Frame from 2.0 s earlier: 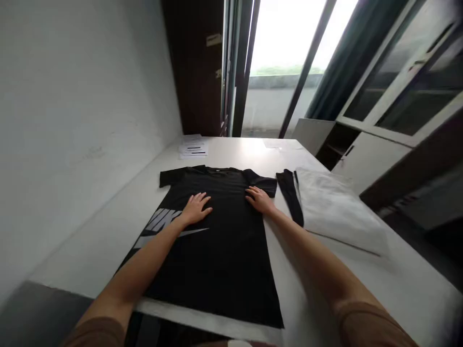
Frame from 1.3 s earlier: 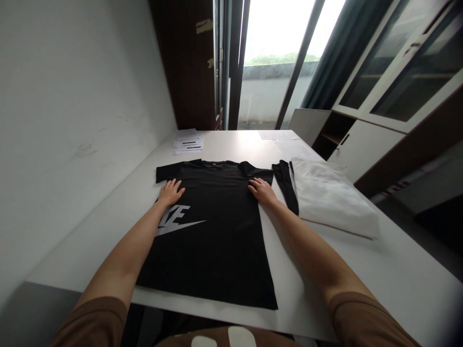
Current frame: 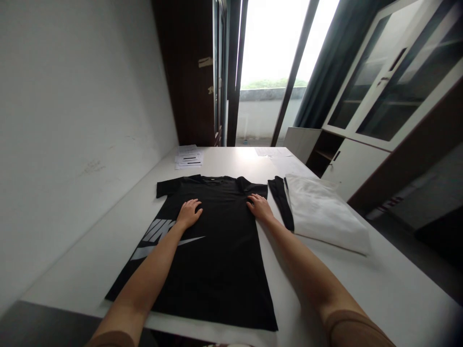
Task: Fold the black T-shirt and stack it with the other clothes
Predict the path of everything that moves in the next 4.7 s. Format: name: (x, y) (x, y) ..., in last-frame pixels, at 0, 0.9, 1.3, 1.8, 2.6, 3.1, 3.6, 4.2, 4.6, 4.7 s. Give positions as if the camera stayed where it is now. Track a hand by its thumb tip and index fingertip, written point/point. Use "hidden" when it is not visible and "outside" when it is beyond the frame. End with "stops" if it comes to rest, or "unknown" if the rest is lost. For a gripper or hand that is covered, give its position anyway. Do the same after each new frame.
left hand: (202, 208)/(202, 203) (205, 209)/(207, 206) (208, 207)/(209, 199) (214, 203)/(214, 195) (207, 204)/(206, 197) (208, 202)/(206, 195) (243, 240)/(247, 227) (252, 261)/(259, 242) stops

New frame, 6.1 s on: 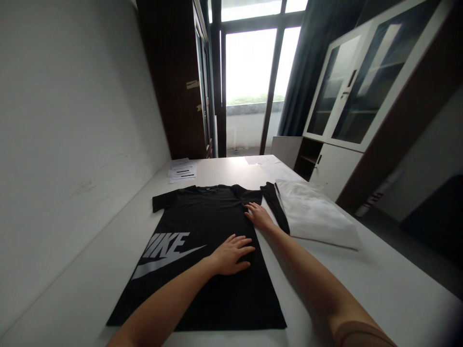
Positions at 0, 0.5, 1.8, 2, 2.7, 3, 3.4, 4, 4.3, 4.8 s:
black T-shirt: (203, 244) (203, 244) (203, 244) (203, 244) (201, 241) (200, 243) (203, 245) (202, 243) (199, 243) (187, 246)
right hand: (246, 213)/(246, 206) (246, 213)/(246, 206) (246, 213)/(245, 206) (246, 213)/(245, 206) (257, 208)/(259, 205) (257, 206)/(256, 205) (253, 205)/(254, 198) (252, 194)/(251, 193) (244, 186)/(244, 185) (217, 176)/(218, 183)

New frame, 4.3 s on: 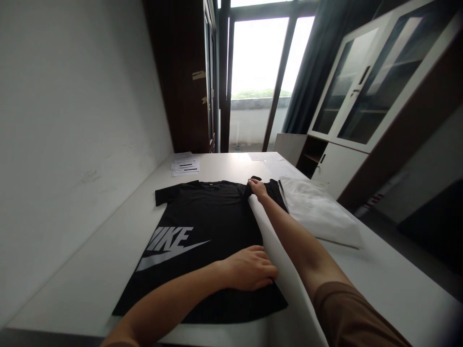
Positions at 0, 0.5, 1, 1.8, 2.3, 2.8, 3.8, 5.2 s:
black T-shirt: (207, 236) (196, 238) (189, 235) (190, 234) (190, 235) (189, 236) (193, 236) (194, 241)
left hand: (271, 286)/(272, 282) (241, 278)/(240, 276) (219, 272)/(218, 274) (213, 304)/(222, 300) (217, 294)/(227, 289) (222, 274)/(230, 273) (233, 289)/(242, 267) (172, 197)/(171, 197)
right hand: (249, 182)/(248, 181) (223, 171)/(222, 178) (209, 174)/(208, 180) (193, 188)/(192, 190) (192, 200)/(198, 194) (190, 198)/(191, 197) (219, 190)/(224, 185) (203, 210)/(202, 202)

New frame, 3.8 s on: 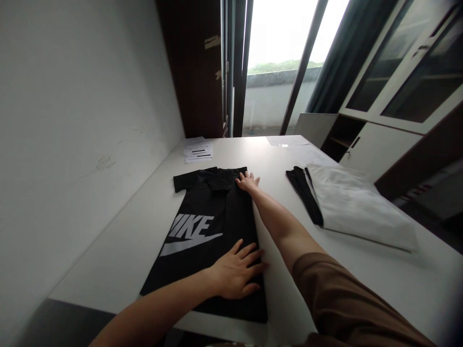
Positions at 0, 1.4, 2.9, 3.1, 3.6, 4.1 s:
black T-shirt: (213, 228) (211, 230) (225, 229) (225, 230) (225, 230) (220, 232)
left hand: (261, 289)/(270, 265) (188, 185)/(186, 185) (227, 185)/(233, 176) (230, 189)/(236, 182) (231, 197)/(237, 198) (202, 208)/(203, 200)
right hand: (237, 178)/(241, 173) (221, 199)/(219, 191) (240, 176)/(238, 171) (240, 175)/(236, 172) (242, 176)/(235, 180) (234, 184)/(230, 181)

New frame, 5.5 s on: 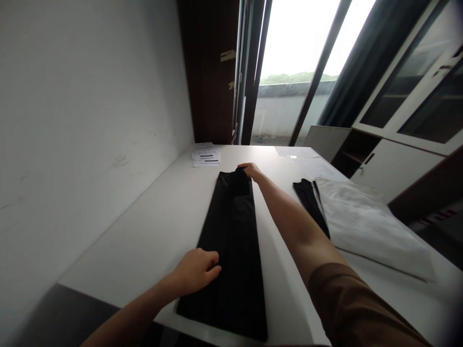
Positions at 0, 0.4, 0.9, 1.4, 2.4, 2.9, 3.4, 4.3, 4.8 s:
left hand: (218, 269)/(211, 273) (236, 286)/(244, 268) (250, 289)/(256, 278) (248, 259)/(254, 260) (242, 254)/(248, 257) (245, 259)/(250, 260) (248, 261)/(252, 262) (255, 286)/(264, 264) (228, 235)/(233, 227)
right hand: (241, 170)/(239, 168) (245, 175)/(241, 172) (250, 181)/(255, 176) (239, 183)/(240, 176) (243, 183)/(238, 180) (245, 181)/(246, 178) (223, 185)/(223, 180) (239, 197)/(236, 189) (264, 241)/(254, 227)

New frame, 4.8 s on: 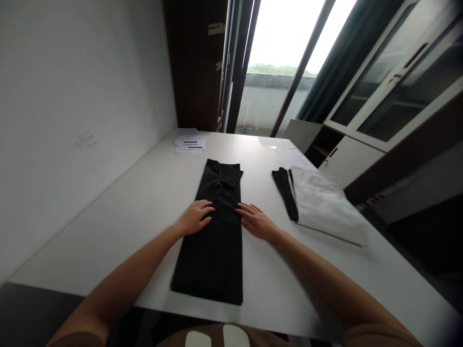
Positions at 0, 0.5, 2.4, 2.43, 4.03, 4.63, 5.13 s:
black T-shirt: (216, 224) (216, 224) (223, 209) (223, 209) (223, 207) (225, 228) (222, 250)
left hand: (210, 219)/(216, 212) (196, 210)/(205, 204) (215, 218)/(214, 225) (215, 218)/(215, 224) (213, 210)/(217, 218) (198, 240)/(199, 243) (205, 209)/(210, 216)
right hand: (244, 223)/(236, 211) (233, 261)/(213, 242) (237, 238)/(228, 219) (236, 239)/(228, 217) (241, 215)/(234, 216) (247, 233)/(240, 243) (247, 212)/(236, 219)

